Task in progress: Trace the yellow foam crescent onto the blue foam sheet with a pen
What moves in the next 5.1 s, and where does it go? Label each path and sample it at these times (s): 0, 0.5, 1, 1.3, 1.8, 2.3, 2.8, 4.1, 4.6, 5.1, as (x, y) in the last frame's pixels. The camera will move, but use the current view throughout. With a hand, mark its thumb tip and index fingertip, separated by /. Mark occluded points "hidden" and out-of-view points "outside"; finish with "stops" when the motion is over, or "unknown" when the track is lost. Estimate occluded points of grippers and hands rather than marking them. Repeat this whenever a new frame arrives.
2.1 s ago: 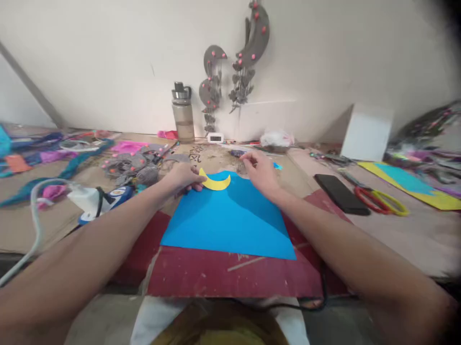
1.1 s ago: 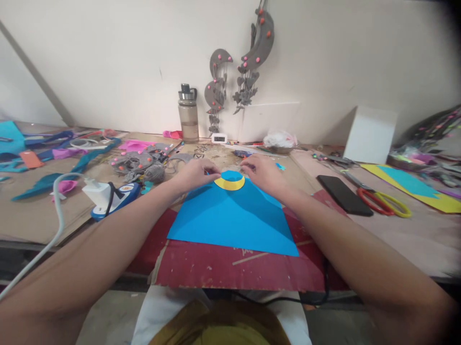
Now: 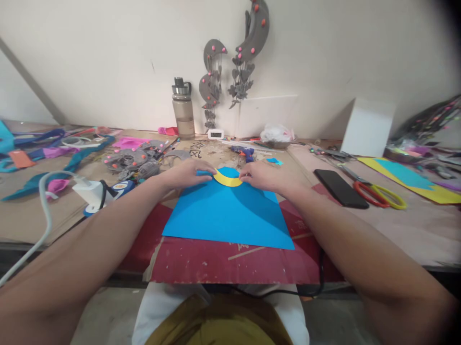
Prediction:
yellow foam crescent: (228, 181) (230, 182) (219, 183) (212, 183) (210, 180) (211, 179) stops
left hand: (212, 178)/(216, 176) (216, 185)/(219, 186) (211, 170)/(213, 169) (198, 164)/(196, 168) (198, 178)/(199, 175) (197, 176)/(199, 175) (197, 175)/(198, 174) (195, 170)/(195, 172) (202, 179)/(204, 179) (202, 177)/(203, 179)

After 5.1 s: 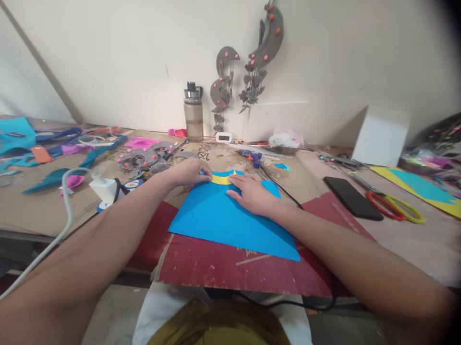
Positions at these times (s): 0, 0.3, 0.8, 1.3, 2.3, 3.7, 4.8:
left hand: (210, 179)/(210, 182) (210, 179)/(211, 181) (210, 178)/(209, 180) (214, 176)/(216, 177) (222, 183)/(220, 187) (219, 182)/(220, 183) (218, 183)/(219, 183)
right hand: (226, 192)/(226, 182) (226, 191)/(226, 182) (227, 191)/(226, 181) (227, 191)/(226, 181) (228, 190)/(231, 178) stops

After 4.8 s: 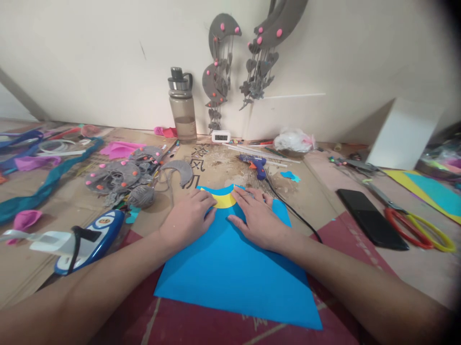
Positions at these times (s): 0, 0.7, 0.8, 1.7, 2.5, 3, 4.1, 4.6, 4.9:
yellow foam crescent: (223, 201) (223, 201) (222, 201) (223, 204) (223, 211) (223, 216) (227, 206) (223, 202) (222, 202)
left hand: (216, 209)/(217, 207) (216, 209)/(216, 207) (218, 211)/(217, 208) (221, 215)/(217, 215) (213, 203)/(217, 192) (217, 206)/(216, 191) (225, 218)/(225, 209) (221, 214)/(219, 205) (220, 215)/(217, 204)
right hand: (229, 216)/(232, 193) (229, 216)/(231, 193) (229, 216)/(232, 194) (232, 213)/(231, 200) (232, 215)/(230, 211) (231, 219)/(231, 215) (234, 212)/(232, 210) (234, 215)/(230, 208) (232, 216)/(228, 209)

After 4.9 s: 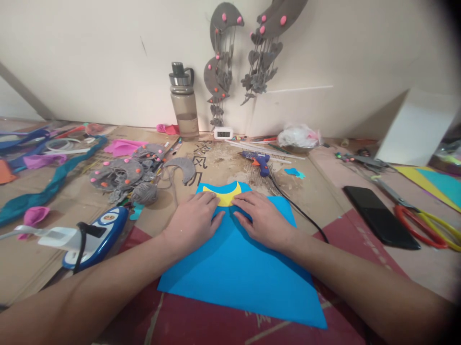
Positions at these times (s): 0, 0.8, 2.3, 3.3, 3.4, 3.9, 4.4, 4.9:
right hand: (235, 214)/(230, 206) (235, 212)/(231, 204) (232, 215)/(233, 192) (232, 214)/(234, 193) (232, 213)/(233, 196) (237, 209)/(237, 196) (234, 212)/(235, 199) (235, 211)/(234, 200)

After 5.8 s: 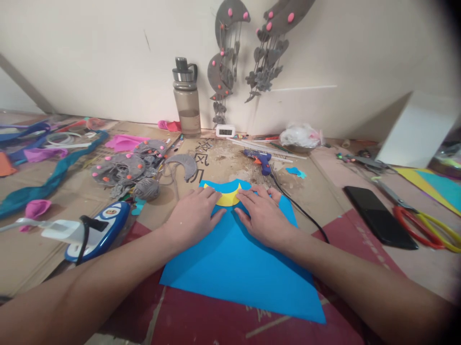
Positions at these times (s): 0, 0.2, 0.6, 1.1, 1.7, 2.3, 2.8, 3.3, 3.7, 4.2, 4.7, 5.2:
yellow foam crescent: (226, 199) (227, 199) (226, 207) (229, 207) (233, 212) (236, 213) (264, 172) (262, 172) (284, 164) (229, 185) (231, 190) (231, 192)
blue foam sheet: (239, 249) (239, 249) (239, 249) (242, 249) (245, 253) (240, 262) (228, 254) (223, 231) (230, 226) (249, 246) (250, 243) (247, 247)
left hand: (223, 210)/(220, 200) (223, 208)/(220, 201) (223, 197)/(222, 183) (220, 187)/(219, 187) (222, 202)/(214, 191) (215, 208)/(196, 200) (195, 213)/(185, 207) (189, 212)/(167, 211) (225, 223)/(221, 195) (222, 193)/(221, 187) (228, 204)/(229, 195) (228, 206)/(227, 197)
right hand: (236, 208)/(235, 198) (235, 209)/(233, 196) (231, 216)/(229, 202) (231, 216)/(234, 204) (239, 224)/(246, 215) (241, 226)/(250, 224) (265, 179)/(261, 180) (264, 179)/(264, 183) (287, 170)/(281, 169) (236, 182)/(225, 183) (240, 191)/(236, 191) (230, 211)/(234, 195)

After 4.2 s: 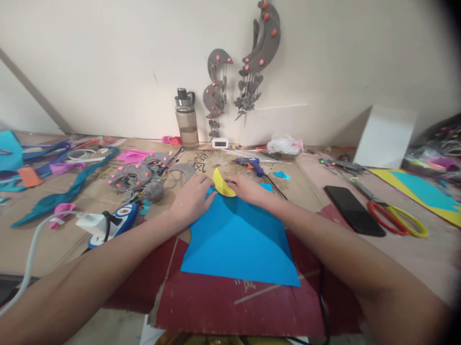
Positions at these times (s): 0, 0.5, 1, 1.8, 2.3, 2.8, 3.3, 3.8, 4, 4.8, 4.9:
yellow foam crescent: (223, 187) (224, 192) (225, 194) (225, 193) (224, 193) (228, 194) (233, 202) (235, 200) (230, 198) stops
blue foam sheet: (238, 236) (241, 235) (238, 239) (238, 239) (238, 239) (239, 237) (245, 241) (248, 241) (250, 241) (247, 245) (248, 246)
left hand: (216, 193)/(216, 189) (222, 203)/(223, 196) (222, 205)/(221, 198) (221, 205)/(221, 196) (220, 204)/(218, 190) (221, 203)/(218, 187) (220, 208)/(208, 201) (222, 224)/(204, 225) (229, 230)/(206, 233) (218, 207)/(220, 199) (218, 206)/(221, 199)
right hand: (228, 184)/(220, 186) (232, 192)/(229, 193) (224, 210)/(228, 196) (223, 211)/(227, 197) (223, 211)/(227, 197) (227, 210)/(231, 206) (238, 221)/(239, 216) (235, 221)/(240, 210) (230, 220)/(233, 206) (229, 212)/(237, 197) (229, 212)/(237, 197)

